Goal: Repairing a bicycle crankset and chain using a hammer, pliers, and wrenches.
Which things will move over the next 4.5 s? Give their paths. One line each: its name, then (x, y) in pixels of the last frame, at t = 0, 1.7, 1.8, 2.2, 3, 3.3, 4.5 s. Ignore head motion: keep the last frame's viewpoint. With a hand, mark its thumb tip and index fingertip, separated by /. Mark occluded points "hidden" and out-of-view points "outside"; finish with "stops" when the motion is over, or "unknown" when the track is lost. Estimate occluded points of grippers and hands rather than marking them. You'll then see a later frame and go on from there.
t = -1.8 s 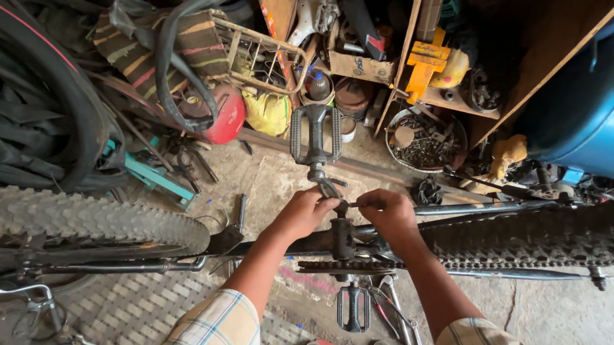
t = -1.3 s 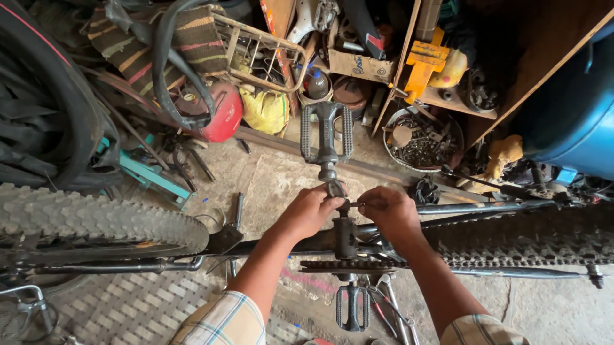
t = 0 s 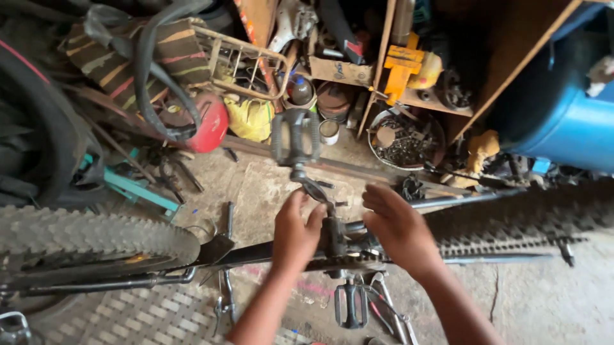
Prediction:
claw hammer with steel handle: hidden (416, 308) (428, 316) (491, 340) outside outside (392, 100)
bicycle crankset with black pedals: (333, 235) (361, 236) (361, 236) (361, 236) (361, 236) (361, 236) (354, 231)
right hand: (367, 216)/(370, 189) (423, 320)/(421, 316) (431, 322)/(431, 321) outside (611, 199)/outside outside/(542, 6) (396, 118)/(373, 91)

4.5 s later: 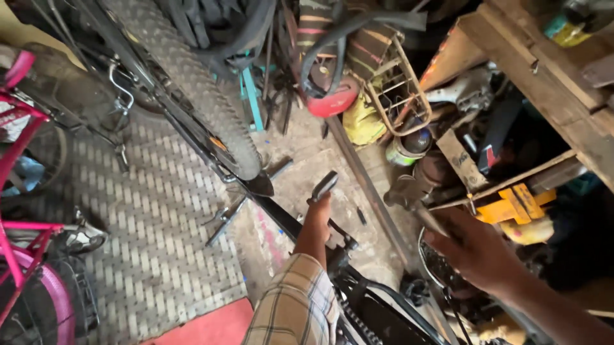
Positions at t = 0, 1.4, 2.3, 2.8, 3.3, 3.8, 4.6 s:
claw hammer with steel handle: (436, 225) (389, 227) (393, 248) (420, 215) (392, 241) (390, 272) (370, 280)
bicycle crankset with black pedals: (341, 251) (342, 256) (347, 268) (339, 279) (339, 279) (335, 271) (333, 276)
left hand: (326, 189)/(318, 200) (326, 191)/(324, 201) (327, 197)/(326, 204) (286, 230)/(282, 233) (331, 260)/(316, 244) (325, 227)/(323, 230) (326, 233)/(326, 235)
right hand: (429, 233)/(435, 213) (396, 242)/(395, 223) (406, 258)/(399, 242) (422, 232)/(415, 215) (395, 255)/(392, 245) (403, 292)/(394, 257) (395, 294)/(372, 271)

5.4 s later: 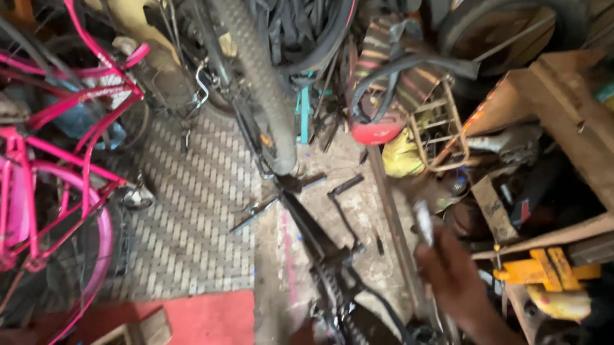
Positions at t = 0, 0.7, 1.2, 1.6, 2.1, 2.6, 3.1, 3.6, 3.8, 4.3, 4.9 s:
claw hammer with steel handle: (425, 225) (507, 180) (429, 141) (385, 267) (417, 185) (470, 50) (388, 207) (386, 253) (400, 222) (485, 239) (528, 320)
bicycle crankset with black pedals: (333, 263) (329, 253) (326, 255) (344, 258) (329, 253) (335, 251) (332, 256) (335, 244) (331, 245) (335, 242) (325, 221)
right hand: (418, 248)/(416, 242) (398, 253)/(399, 263) (429, 218)/(423, 214) (393, 291)/(401, 294) (418, 235)/(418, 219) (403, 243)/(397, 247) (414, 235)/(415, 252) (407, 259)/(407, 271) (398, 255)/(403, 273) (475, 269)/(484, 280) outside

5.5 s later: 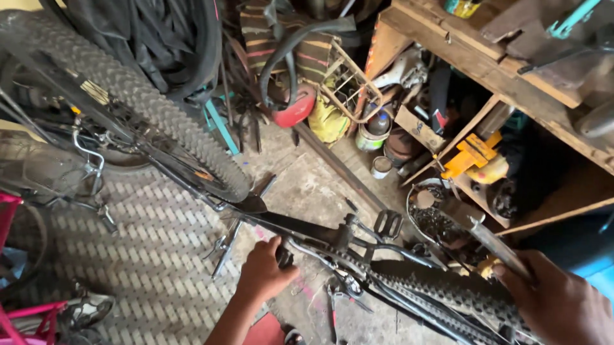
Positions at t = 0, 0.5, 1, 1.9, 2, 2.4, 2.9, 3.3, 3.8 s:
claw hammer with steel handle: (494, 244) (491, 245) (401, 192) (370, 199) (369, 198) (366, 197) (348, 189) (320, 318) (349, 281)
bicycle crankset with black pedals: (342, 240) (342, 236) (346, 241) (345, 232) (344, 231) (343, 231) (342, 232) (341, 228) (344, 226)
left hand: (296, 273)/(280, 242) (286, 254)/(266, 231) (287, 242)/(270, 239) (286, 235)/(275, 235) (286, 235)/(274, 235) (284, 234)/(274, 236) (285, 238)/(272, 238) (282, 251)/(266, 227) (279, 249)/(268, 224)
right hand: (499, 271)/(514, 260) (494, 264)/(510, 248) (395, 207)/(407, 193) (366, 211)/(378, 212) (366, 212)/(379, 212) (364, 212)/(377, 207) (348, 208)/(360, 200) (340, 324)/(338, 313) (358, 306)/(351, 292)

